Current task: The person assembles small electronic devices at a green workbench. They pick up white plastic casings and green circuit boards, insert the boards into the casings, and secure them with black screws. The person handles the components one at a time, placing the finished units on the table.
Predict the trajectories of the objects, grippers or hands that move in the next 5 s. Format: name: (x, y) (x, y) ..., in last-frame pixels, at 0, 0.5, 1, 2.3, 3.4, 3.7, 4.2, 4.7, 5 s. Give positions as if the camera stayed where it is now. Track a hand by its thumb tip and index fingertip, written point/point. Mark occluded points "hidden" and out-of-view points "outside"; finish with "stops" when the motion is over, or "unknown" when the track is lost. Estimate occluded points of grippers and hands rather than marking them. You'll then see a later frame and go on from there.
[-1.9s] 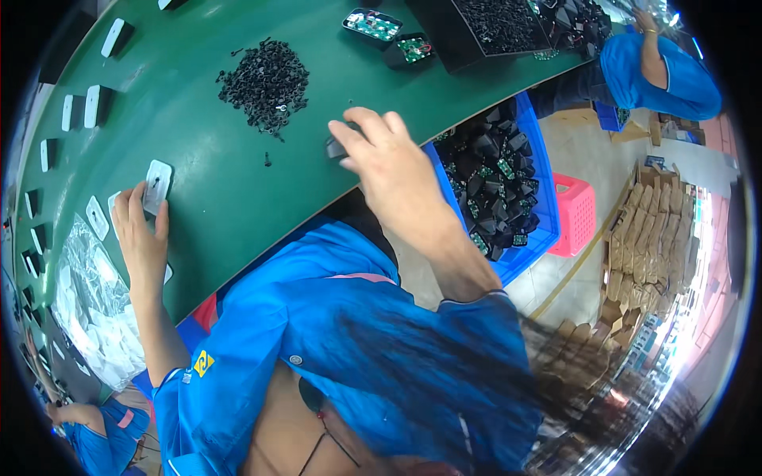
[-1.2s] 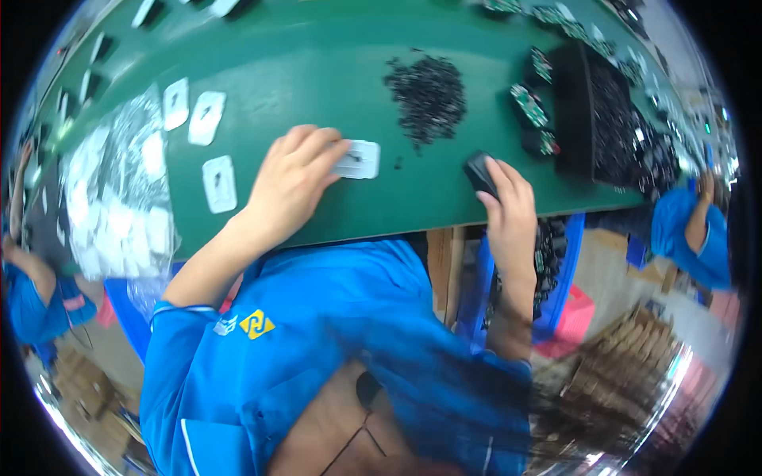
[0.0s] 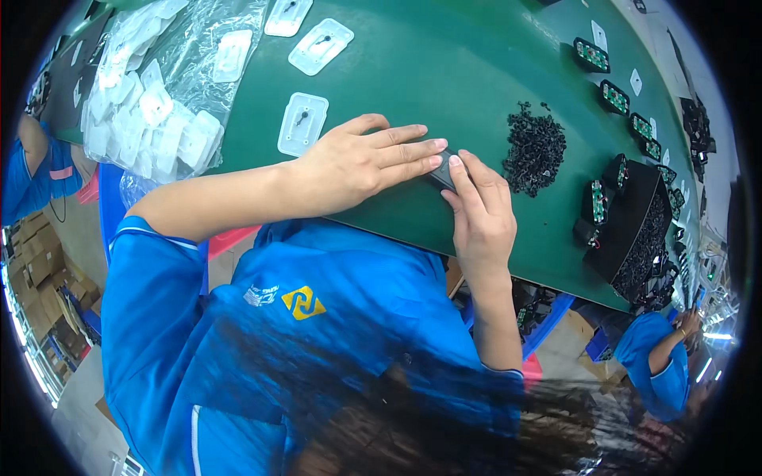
white plastic cover: (479, 111) (509, 82) hidden outside stops
black casing with circuit board: (445, 173) (509, 67) hidden outside stops
white plastic cover: (320, 46) (320, 46) (320, 46) (338, 39) (385, 87) (395, 84) (391, 53) (386, 22) (383, 4)
black casing with circuit board: hidden hidden hidden (594, 319) (477, 118) (459, 121) (391, 83) (397, 83) outside
left hand: (393, 174)/(436, 157) (482, 70)/(475, 51) outside (327, 67)/(311, 34) (388, 119)/(382, 59) (382, 103)/(393, 63) (332, 91)/(376, 63) (367, 102)/(383, 64) (367, 15)/outside
right hand: (454, 193)/(456, 161) (555, 161)/(561, 138) (565, 317)/(563, 310) (586, 309)/(601, 315) (459, 123)/(492, 85) (463, 140)/(477, 104) (418, 97)/(406, 64) (423, 88)/(408, 60) (462, 33)/(459, 18)

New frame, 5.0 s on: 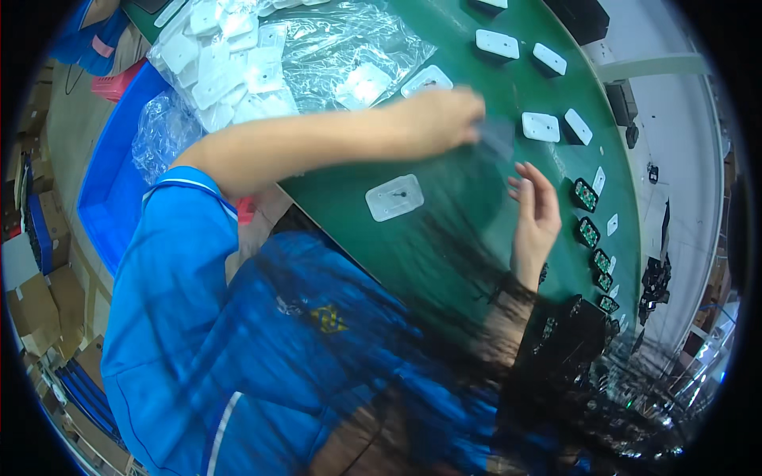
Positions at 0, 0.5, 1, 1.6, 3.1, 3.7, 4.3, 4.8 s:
white plastic cover: (427, 82) (427, 82) (427, 82) (427, 82) (461, 91) (467, 185) (493, 128) (510, 88)
black casing with circuit board: hidden hidden hidden hidden (509, 295) (486, 197) (486, 197) (507, 100)
left hand: (472, 132)/(471, 111) outside (395, 76)/(384, 56) (378, 65)/(370, 44) (455, 118)/(454, 86) (448, 173)/(491, 175) (446, 189)/(483, 184) (500, 91)/(485, 82)
right hand: (522, 184)/(524, 169) (564, 313)/(566, 301) (466, 390)/(464, 389) (462, 365)/(462, 367) (506, 311)/(528, 294) (489, 214)/(504, 191) (485, 212)/(495, 189) (547, 204)/(545, 192)

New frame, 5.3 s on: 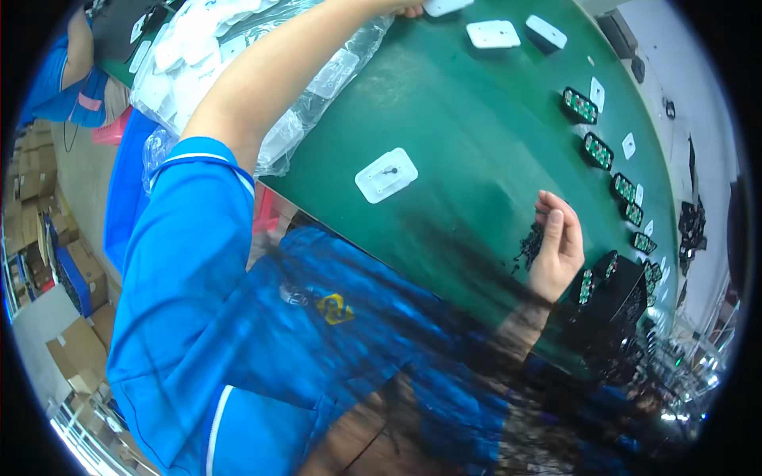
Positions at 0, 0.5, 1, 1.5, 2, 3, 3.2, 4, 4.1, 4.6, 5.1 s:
white plastic cover: (386, 175) (386, 175) (398, 163) (429, 165) (439, 179) (451, 199) hidden hidden hidden (501, 204) (523, 177)
black casing with circuit board: hidden hidden (477, 344) (495, 352) (538, 311) (473, 211) (468, 211) (483, 212) (484, 213) (492, 220) (516, 197)
left hand: outside/(419, 8) (351, 128)/(356, 92) (355, 158)/(380, 132) (392, 155)/(421, 135) (409, 179)/(438, 159) (430, 188)/(464, 168) (429, 191)/(465, 179) (440, 201)/(472, 181) (442, 199)/(474, 180) (487, 192)/(498, 176) (506, 156)/(509, 146)
right hand: (556, 212)/(549, 199) (515, 376)/(513, 374) (472, 337)/(475, 352) (488, 353)/(494, 351) (528, 318)/(540, 308) (477, 232)/(495, 206) (469, 232)/(485, 206) (471, 217)/(492, 189) (464, 219)/(494, 187) (502, 208)/(508, 182) (536, 177)/(532, 150)

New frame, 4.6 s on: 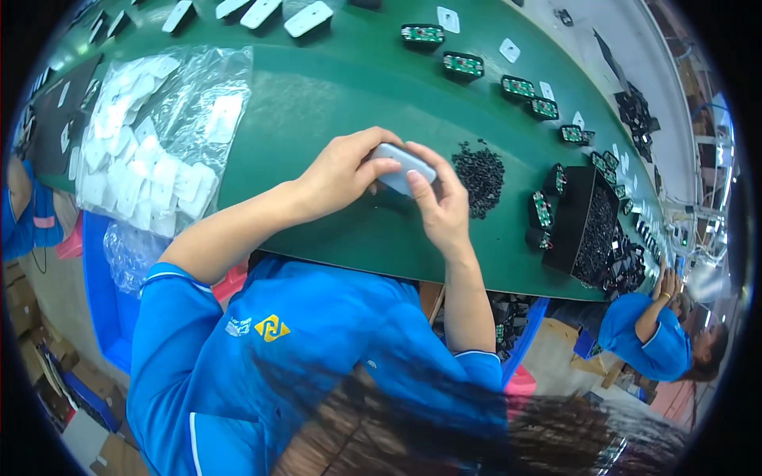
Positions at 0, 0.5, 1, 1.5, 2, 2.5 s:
white plastic cover: (402, 168) (402, 132) outside outside outside outside
black casing with circuit board: (396, 184) (399, 152) outside outside outside outside
black casing with circuit board: (421, 36) (421, 36) (421, 36) (411, 40) (472, 43) (474, 33)
left hand: (393, 165)/(400, 146) (392, 124)/(397, 115) outside outside outside (434, 29)/(442, 11)
right hand: (411, 173)/(412, 148) (426, 128)/(420, 108) (470, 107)/(460, 102) (417, 53)/(411, 32) (474, 32)/(485, 34) (474, 38)/(483, 25)

